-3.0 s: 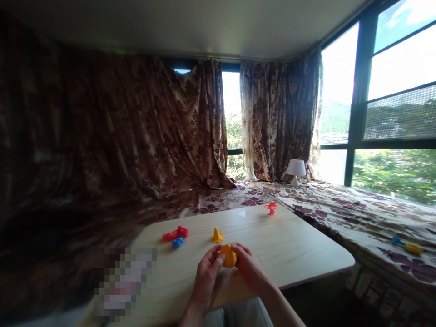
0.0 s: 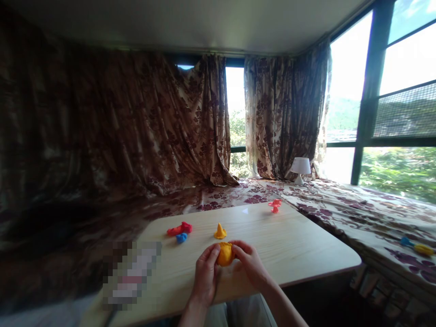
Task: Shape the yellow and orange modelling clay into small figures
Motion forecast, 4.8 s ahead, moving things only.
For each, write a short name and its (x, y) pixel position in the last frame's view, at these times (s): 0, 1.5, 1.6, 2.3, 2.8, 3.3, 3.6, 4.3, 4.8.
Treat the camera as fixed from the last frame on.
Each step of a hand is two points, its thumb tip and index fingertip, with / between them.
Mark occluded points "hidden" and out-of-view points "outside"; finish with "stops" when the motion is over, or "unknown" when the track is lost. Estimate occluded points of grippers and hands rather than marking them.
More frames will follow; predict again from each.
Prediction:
yellow-orange lump of modelling clay: (225, 253) (230, 264) (230, 262) (227, 259) (228, 257) (229, 257) (229, 258) stops
left hand: (221, 247)/(221, 245) (227, 249)/(229, 251) (228, 249)/(230, 251) (224, 249)/(224, 250) (225, 249)/(226, 247) (225, 249)/(227, 248) (225, 249)/(227, 247) (228, 251)/(232, 250) (228, 251)/(233, 249)
right hand: (232, 246)/(228, 246) (228, 250)/(229, 253) (228, 250)/(229, 253) (229, 246)/(226, 254) (232, 245)/(228, 252) (232, 245)/(230, 253) (231, 247)/(229, 253) (233, 246)/(231, 237) (235, 246)/(232, 233)

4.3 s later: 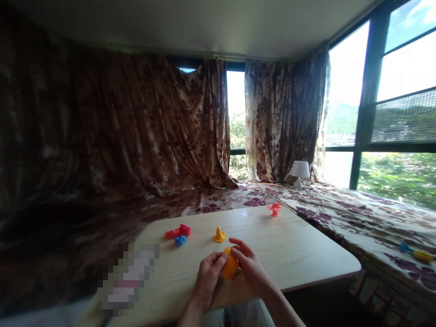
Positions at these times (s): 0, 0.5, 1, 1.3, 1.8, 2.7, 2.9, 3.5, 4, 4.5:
right hand: (232, 248)/(229, 240) (233, 248)/(230, 236) (234, 246)/(231, 235) (234, 247)/(231, 235) (235, 246)/(230, 235) (233, 249)/(232, 250) (233, 247)/(231, 251) (229, 250)/(228, 255) stops

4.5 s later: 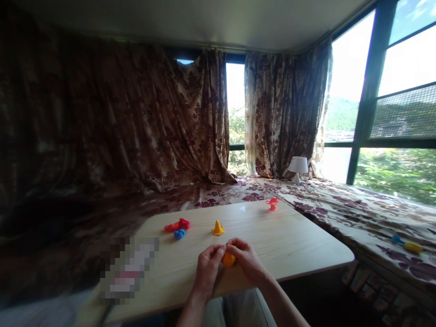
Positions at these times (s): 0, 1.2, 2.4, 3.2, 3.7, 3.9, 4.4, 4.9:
yellow-orange lump of modelling clay: (229, 258) (220, 251) (224, 253) (223, 252) (227, 246) (228, 241) (219, 245) (225, 245)
left hand: (225, 246)/(228, 245) (220, 244)/(224, 244) (222, 244)/(224, 245) (221, 244)/(225, 243) (218, 241)/(219, 236) (224, 244)/(221, 235) (212, 237)/(220, 235) (224, 245)/(227, 240)
right hand: (226, 245)/(228, 248) (230, 240)/(224, 240) (229, 245)/(226, 239) (229, 245)/(227, 233) (232, 242)/(229, 231) (233, 240)/(233, 229) (228, 241)/(230, 227) (226, 239)/(226, 246)

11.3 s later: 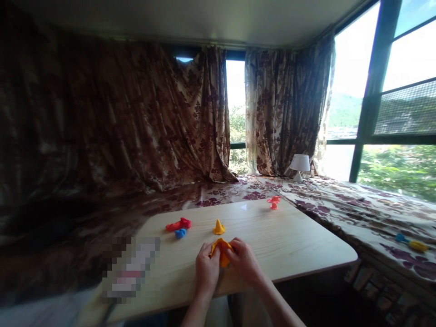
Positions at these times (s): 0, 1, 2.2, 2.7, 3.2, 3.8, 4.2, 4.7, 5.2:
yellow-orange lump of modelling clay: (222, 251) (231, 241) (223, 245) (226, 241) (226, 241) (230, 256) (228, 252) stops
left hand: (220, 244)/(223, 244) (225, 245)/(223, 245) (216, 240)/(220, 236) (226, 242)/(222, 232) (226, 244)/(222, 234) (227, 246)/(231, 252) (226, 245)/(231, 245) (227, 245)/(230, 241) (223, 244)/(227, 241)
right hand: (226, 246)/(226, 256) (238, 241)/(234, 237) (230, 241)/(227, 234) (230, 241)/(227, 232) (233, 236)/(228, 240) (231, 241)/(231, 248) (231, 240)/(230, 249) (231, 238)/(230, 247) (233, 236)/(231, 247)

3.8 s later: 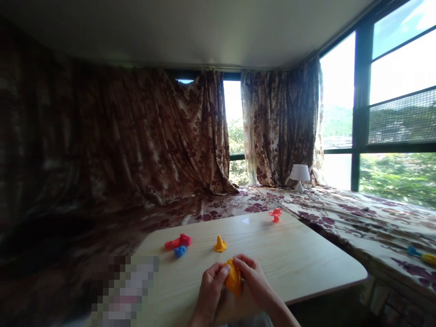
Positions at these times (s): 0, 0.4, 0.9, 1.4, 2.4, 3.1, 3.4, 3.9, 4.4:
yellow-orange lump of modelling clay: (232, 276) (231, 271) (232, 269) (230, 268) (231, 273) (228, 272) (229, 274) stops
left hand: (229, 265)/(233, 272) (228, 264)/(233, 263) (229, 264)/(232, 259) (225, 262)/(229, 259) (225, 263)/(227, 264) stops

